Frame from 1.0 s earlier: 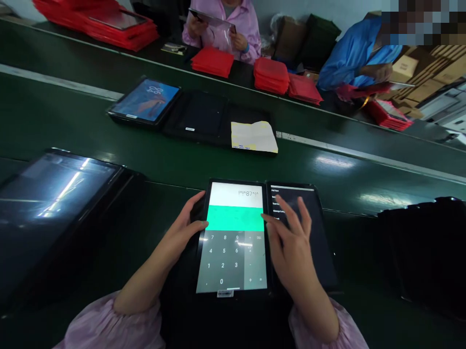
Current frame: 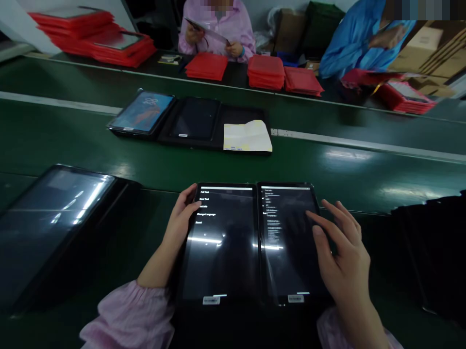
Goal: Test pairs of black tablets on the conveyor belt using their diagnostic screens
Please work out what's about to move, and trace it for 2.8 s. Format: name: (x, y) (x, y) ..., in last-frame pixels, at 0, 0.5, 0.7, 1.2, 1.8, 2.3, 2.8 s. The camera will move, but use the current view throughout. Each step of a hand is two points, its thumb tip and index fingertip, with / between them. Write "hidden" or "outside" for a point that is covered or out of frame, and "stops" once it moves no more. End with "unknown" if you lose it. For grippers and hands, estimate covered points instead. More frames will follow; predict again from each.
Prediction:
left hand: (201, 198)/(198, 184) (198, 196)/(198, 185) (197, 196)/(197, 185) (198, 196)/(197, 186) (196, 199)/(197, 185) (205, 203)/(198, 182) (199, 193)/(204, 177)
right hand: (315, 225)/(303, 213) (303, 238)/(284, 244) (296, 238)/(281, 247) (288, 237)/(270, 223) (284, 229)/(273, 228) (298, 204)/(286, 197) (299, 205)/(286, 198)

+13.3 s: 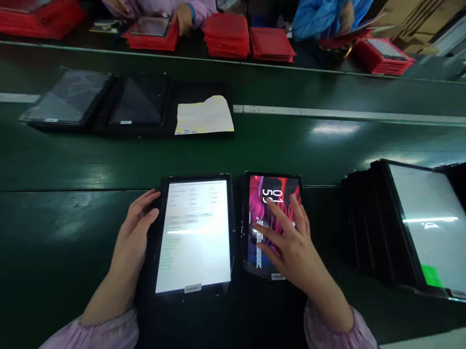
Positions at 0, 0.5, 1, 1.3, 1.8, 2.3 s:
right hand: (260, 236)/(254, 224) (310, 213)/(295, 206) (296, 216)/(290, 197) (252, 236)/(245, 220) (245, 235)/(240, 220) (257, 230)/(251, 216)

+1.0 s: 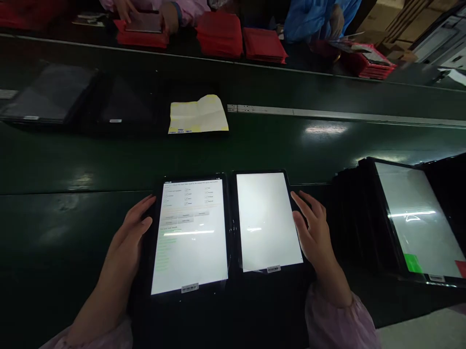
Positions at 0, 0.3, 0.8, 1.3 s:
right hand: (290, 211)/(285, 194) (249, 232)/(241, 217) (242, 232)/(236, 217) (253, 226)/(247, 213)

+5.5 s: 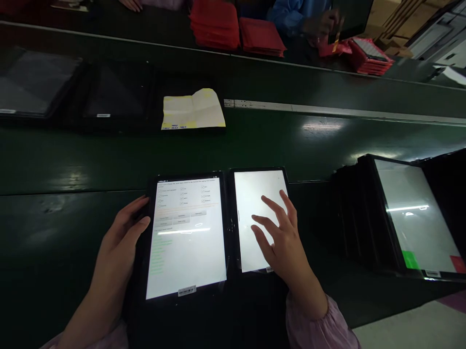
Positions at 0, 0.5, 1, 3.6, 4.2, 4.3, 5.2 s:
right hand: (255, 225)/(250, 218) (255, 224)/(248, 217) (257, 225)/(254, 213) (287, 219)/(275, 214) (289, 220)/(276, 227) (288, 219)/(275, 218) (282, 218)/(272, 209)

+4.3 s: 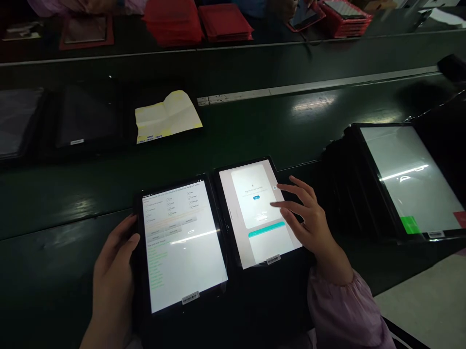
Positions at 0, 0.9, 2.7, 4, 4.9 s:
right hand: (278, 207)/(267, 209) (273, 207)/(263, 200) (278, 204)/(263, 199) (243, 233)/(236, 229) (283, 207)/(268, 214)

